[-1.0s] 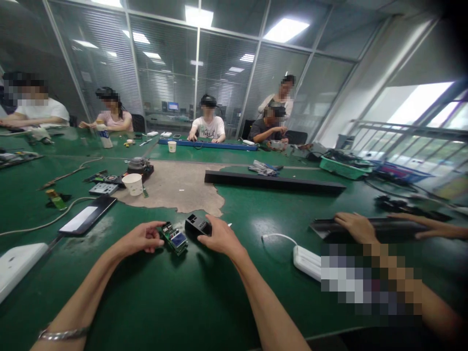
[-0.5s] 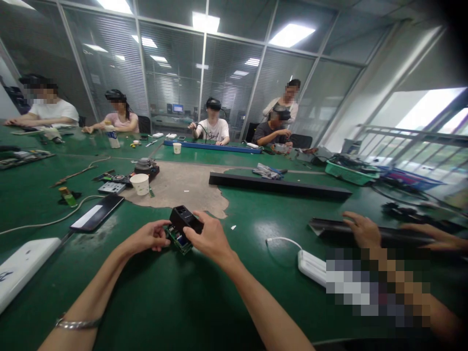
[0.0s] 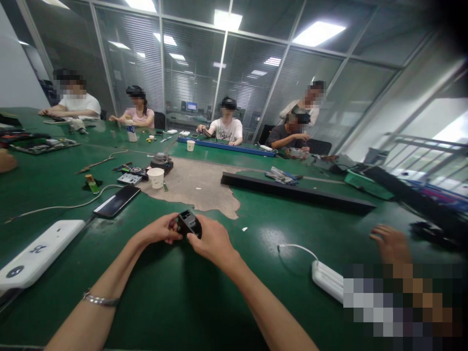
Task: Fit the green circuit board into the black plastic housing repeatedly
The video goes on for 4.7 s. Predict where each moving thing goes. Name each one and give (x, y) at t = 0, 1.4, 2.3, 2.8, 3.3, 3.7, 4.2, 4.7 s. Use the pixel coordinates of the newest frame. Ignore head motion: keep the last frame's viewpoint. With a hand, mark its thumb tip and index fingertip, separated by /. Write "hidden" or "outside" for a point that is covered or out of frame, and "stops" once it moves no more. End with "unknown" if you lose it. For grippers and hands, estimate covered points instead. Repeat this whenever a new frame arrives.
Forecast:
black plastic housing: (189, 224) (214, 222) (214, 221) (192, 224) (191, 230) (191, 225) (218, 222) (220, 226)
right hand: (192, 234)/(197, 223) (218, 227)/(218, 217) (218, 224)/(218, 214) (195, 230)/(198, 224) (190, 239)/(197, 222) (193, 231)/(195, 219) (221, 227)/(224, 215) (222, 233)/(225, 216)

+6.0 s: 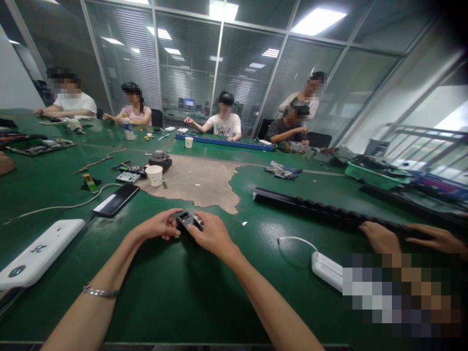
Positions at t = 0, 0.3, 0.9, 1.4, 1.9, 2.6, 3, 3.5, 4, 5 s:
black plastic housing: (189, 222) (187, 225) (213, 214) (219, 221) (209, 217) (188, 223) (188, 225) (212, 212) (218, 219) (189, 225)
right hand: (191, 226)/(193, 220) (189, 234)/(191, 219) (216, 220)/(214, 206) (223, 222)/(228, 208) (214, 219)/(213, 207) (190, 228)/(191, 218) (187, 235)/(189, 218) (216, 215)/(212, 202) (219, 225)/(223, 206) (194, 232)/(194, 223)

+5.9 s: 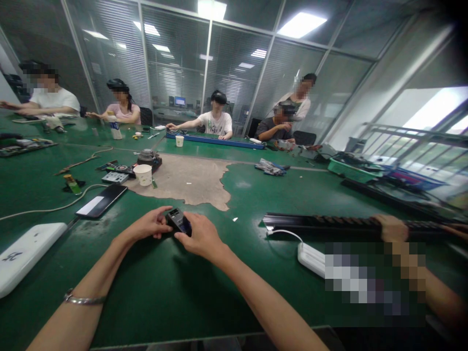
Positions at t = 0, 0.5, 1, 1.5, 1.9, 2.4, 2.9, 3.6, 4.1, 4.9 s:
black plastic housing: (178, 222) (182, 213) (211, 215) (210, 217) (191, 208) (175, 217) (177, 221) (200, 205) (207, 214) (182, 214)
right hand: (178, 234)/(183, 217) (186, 220)/(185, 207) (215, 220)/(215, 207) (214, 223)/(214, 211) (195, 213)/(195, 201) (179, 223)/(183, 215) (177, 228)/(183, 213) (203, 207)/(203, 196) (212, 215)/(213, 202) (185, 217)/(184, 208)

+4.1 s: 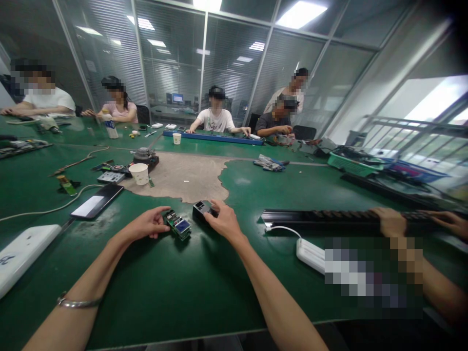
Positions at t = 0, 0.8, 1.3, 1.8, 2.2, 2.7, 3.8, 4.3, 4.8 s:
black plastic housing: (204, 213) (177, 213) (170, 221) (180, 206) (203, 212) (203, 214) (175, 220) (176, 209) (202, 211)
right hand: (208, 213)/(209, 200) (180, 216)/(179, 207) (171, 231)/(177, 220) (185, 210)/(185, 196) (208, 217)/(207, 204) (209, 220)/(208, 209) (175, 230)/(180, 217) (182, 215)/(181, 200) (208, 216)/(207, 201)

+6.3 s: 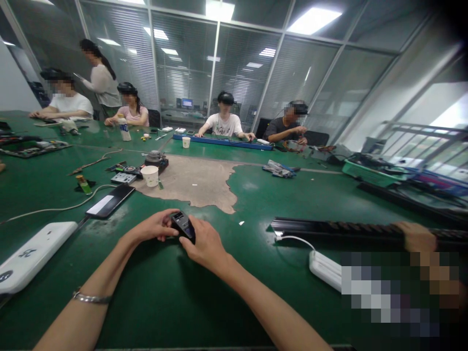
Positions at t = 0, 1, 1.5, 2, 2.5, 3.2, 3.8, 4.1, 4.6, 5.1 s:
black plastic housing: (184, 226) (205, 208) (210, 220) (204, 210) (183, 220) (184, 226) (210, 219) (214, 219) (188, 217) (183, 224)
right hand: (184, 238)/(189, 216) (208, 215)/(210, 199) (213, 228)/(217, 206) (208, 218)/(210, 201) (187, 228)/(186, 210) (187, 236)/(188, 215) (214, 229)/(218, 209) (217, 228)/(219, 211) (191, 227)/(193, 208) (189, 237)/(187, 220)

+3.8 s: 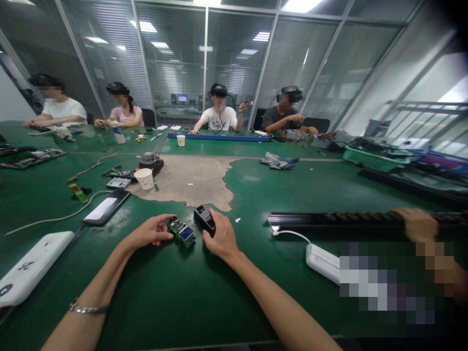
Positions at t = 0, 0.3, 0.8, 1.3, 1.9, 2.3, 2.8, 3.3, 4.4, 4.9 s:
black plastic housing: (204, 220) (207, 220) (179, 221) (175, 228) (176, 227) (185, 213) (207, 220) (205, 223) (202, 225) (206, 222)
left hand: (172, 235)/(177, 216) (172, 238)/(179, 217) (168, 239)/(176, 214) (168, 240)/(169, 209) (170, 237)/(169, 209) (170, 239)/(171, 210) (170, 238)/(171, 211) (167, 239)/(169, 210) stops
right hand: (208, 230)/(211, 209) (211, 229)/(212, 211) (182, 231)/(183, 211) (182, 240)/(180, 224) (178, 236)/(182, 218) (188, 219)/(192, 202) (208, 229)/(215, 212) (207, 229)/(210, 213) (202, 230)/(209, 211) (208, 224)/(216, 209)

